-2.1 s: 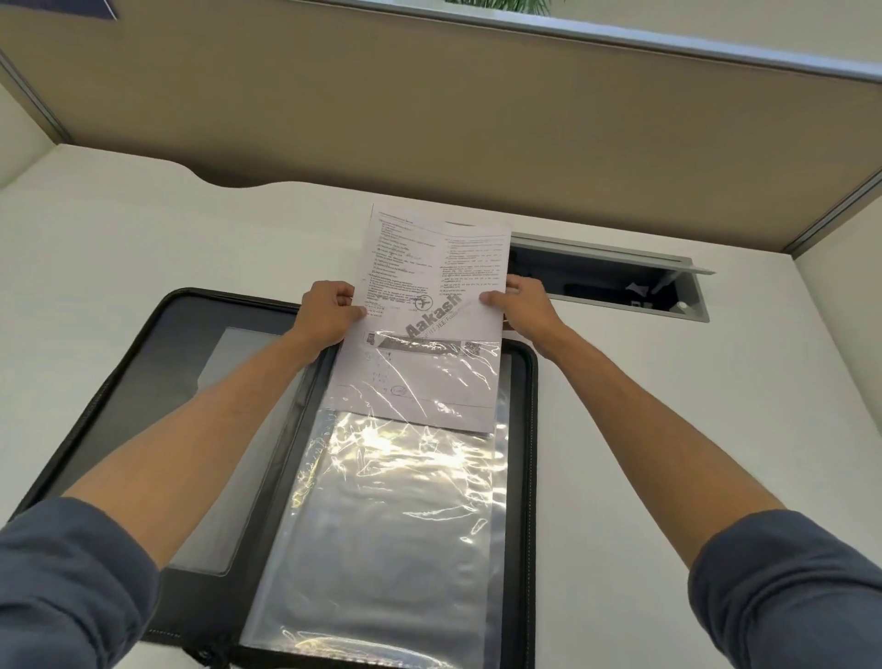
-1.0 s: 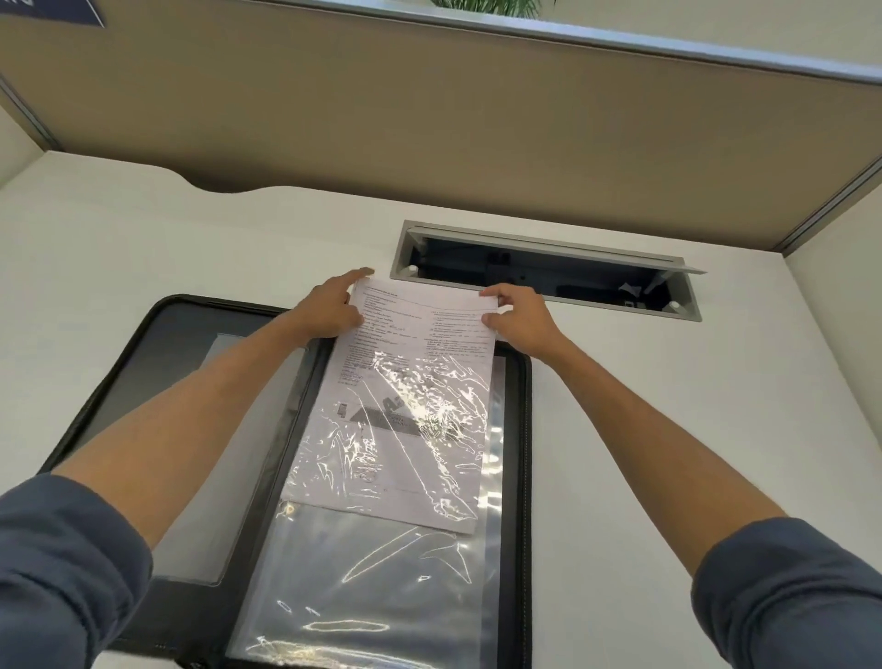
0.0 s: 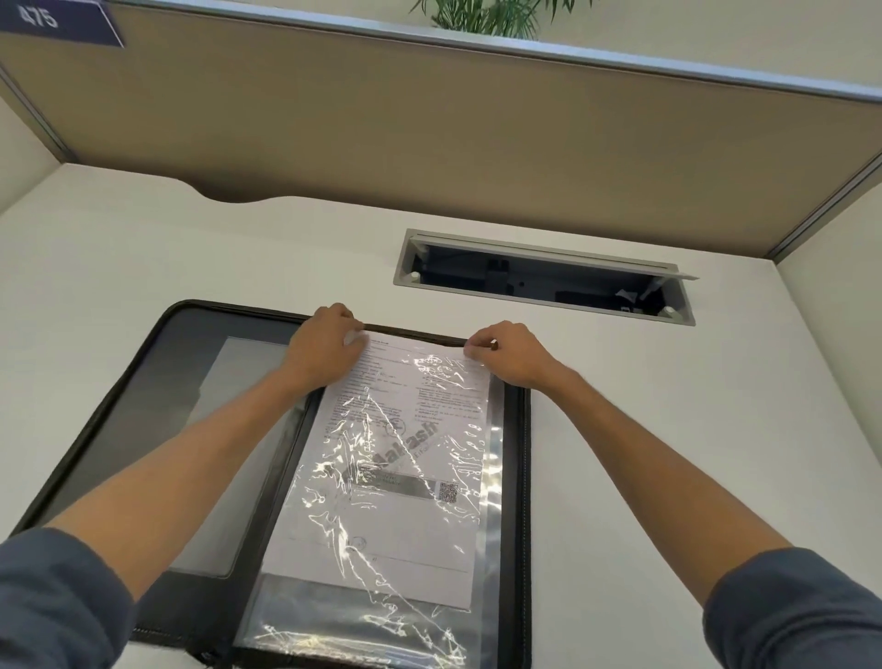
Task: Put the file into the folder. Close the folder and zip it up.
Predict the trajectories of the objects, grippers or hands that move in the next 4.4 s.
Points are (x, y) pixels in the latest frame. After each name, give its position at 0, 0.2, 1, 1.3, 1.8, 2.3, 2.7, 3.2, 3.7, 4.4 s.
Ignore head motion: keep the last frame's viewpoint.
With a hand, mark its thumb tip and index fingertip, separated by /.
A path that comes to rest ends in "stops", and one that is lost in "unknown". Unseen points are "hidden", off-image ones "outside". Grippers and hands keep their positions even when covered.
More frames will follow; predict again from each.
printed white paper document: (393, 459) (393, 460) (386, 482) (391, 480) (394, 491) (393, 500) (424, 542) stops
maroon and black zip folder: (280, 477) (280, 477) (280, 477) (280, 477) (280, 477) (280, 477) (280, 477) (280, 477) (280, 477) (323, 503)
left hand: (364, 333)/(363, 332) (373, 352)/(370, 329) (378, 371)/(372, 345) (381, 370)/(375, 343) (382, 366)/(375, 349) (371, 368)/(356, 331) (371, 497)/(344, 417) (414, 490)/(386, 412) (181, 449)/(111, 456) (69, 421)/(80, 401)
right hand: (467, 349)/(464, 348) (453, 367)/(459, 345) (454, 374)/(456, 360) (451, 371)/(453, 358) (451, 364)/(451, 360) (446, 375)/(460, 344) (419, 506)/(455, 442) (464, 500)/(497, 439) (438, 528)/(458, 471) (214, 581)/(251, 498)

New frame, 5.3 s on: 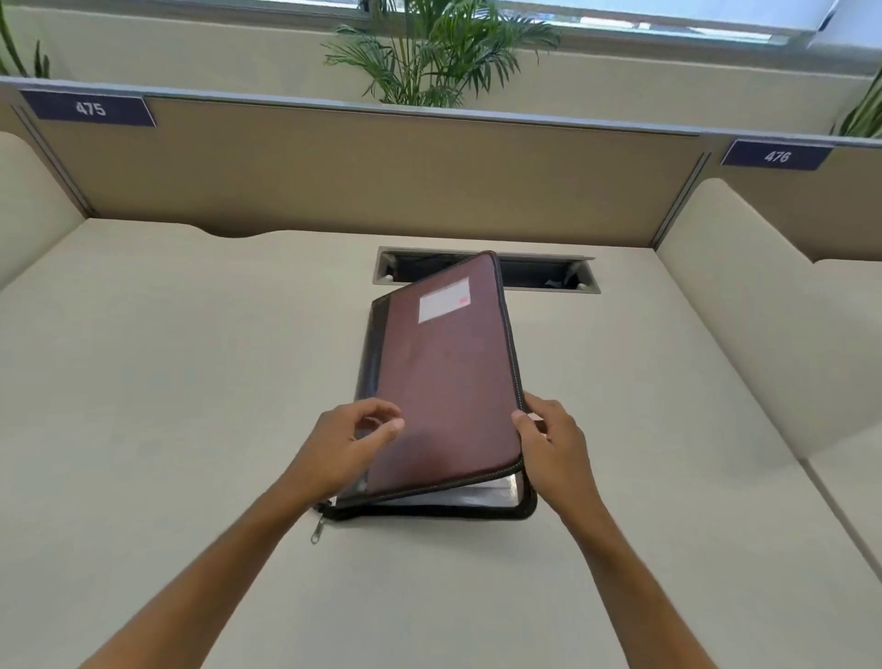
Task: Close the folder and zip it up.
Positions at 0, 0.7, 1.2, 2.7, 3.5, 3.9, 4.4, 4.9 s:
maroon and black zip folder: (441, 393) (437, 404) stops
left hand: (400, 422)/(405, 416) (330, 496)/(337, 489) (312, 528)/(328, 510) (313, 537)/(318, 528) (313, 517)/(314, 519) (305, 507)/(305, 509) (486, 540)/(476, 470) (495, 516)/(506, 478)
right hand: (520, 409)/(508, 394) (528, 464)/(529, 453) (406, 518)/(404, 516) (323, 522)/(333, 541) (459, 529)/(466, 552) (529, 534)/(539, 553) (531, 528)/(536, 537) (549, 498)/(557, 509)

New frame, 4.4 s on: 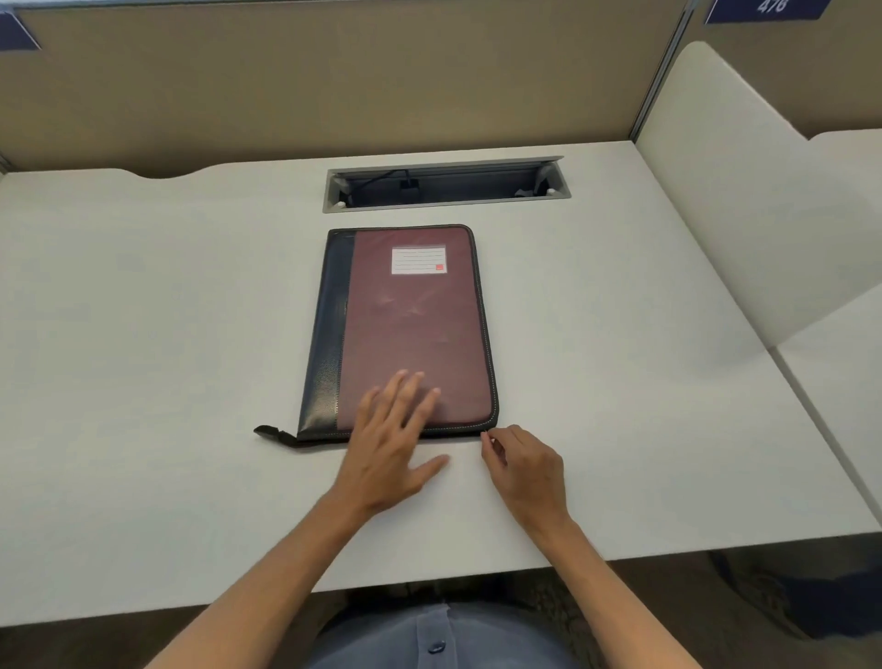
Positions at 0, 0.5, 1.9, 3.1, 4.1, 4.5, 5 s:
maroon and black zip folder: (400, 330) (402, 330) (400, 330) (396, 352) stops
left hand: (444, 454)/(431, 391) (456, 432)/(466, 396) (458, 429)/(468, 397) (469, 225)/(461, 224) (453, 217)/(446, 219) (440, 215)/(439, 225) (389, 225)/(387, 229)
right hand: (489, 439)/(494, 447) (509, 410)/(516, 420) (484, 237)/(491, 249) (483, 226)/(483, 217) (460, 232)/(468, 237) stops

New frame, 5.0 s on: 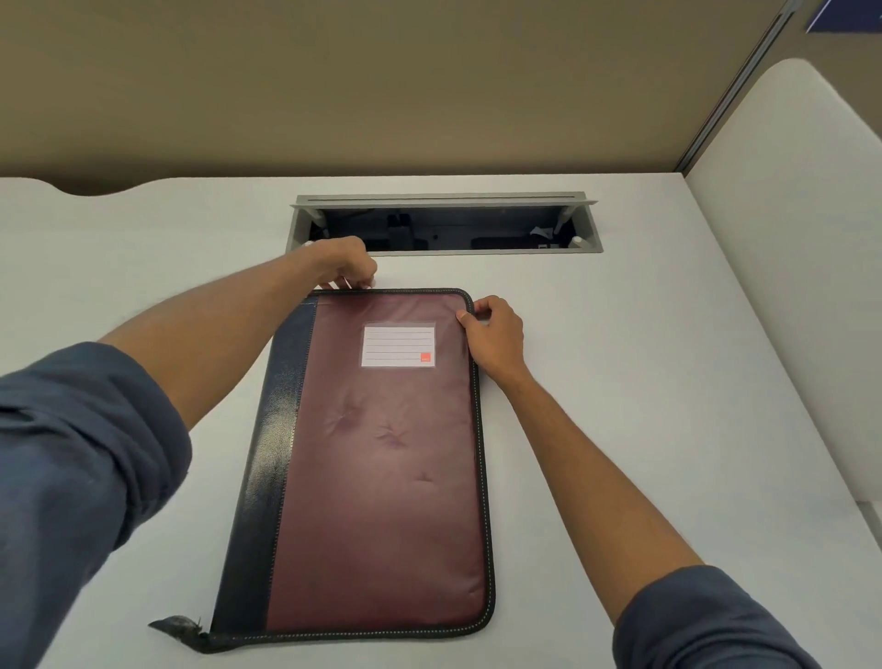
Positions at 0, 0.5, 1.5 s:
left hand: (366, 285)/(363, 291) (298, 280)/(286, 268) (288, 533)/(254, 455)
right hand: (461, 311)/(471, 311) (462, 312)/(472, 310) (452, 514)/(479, 457)

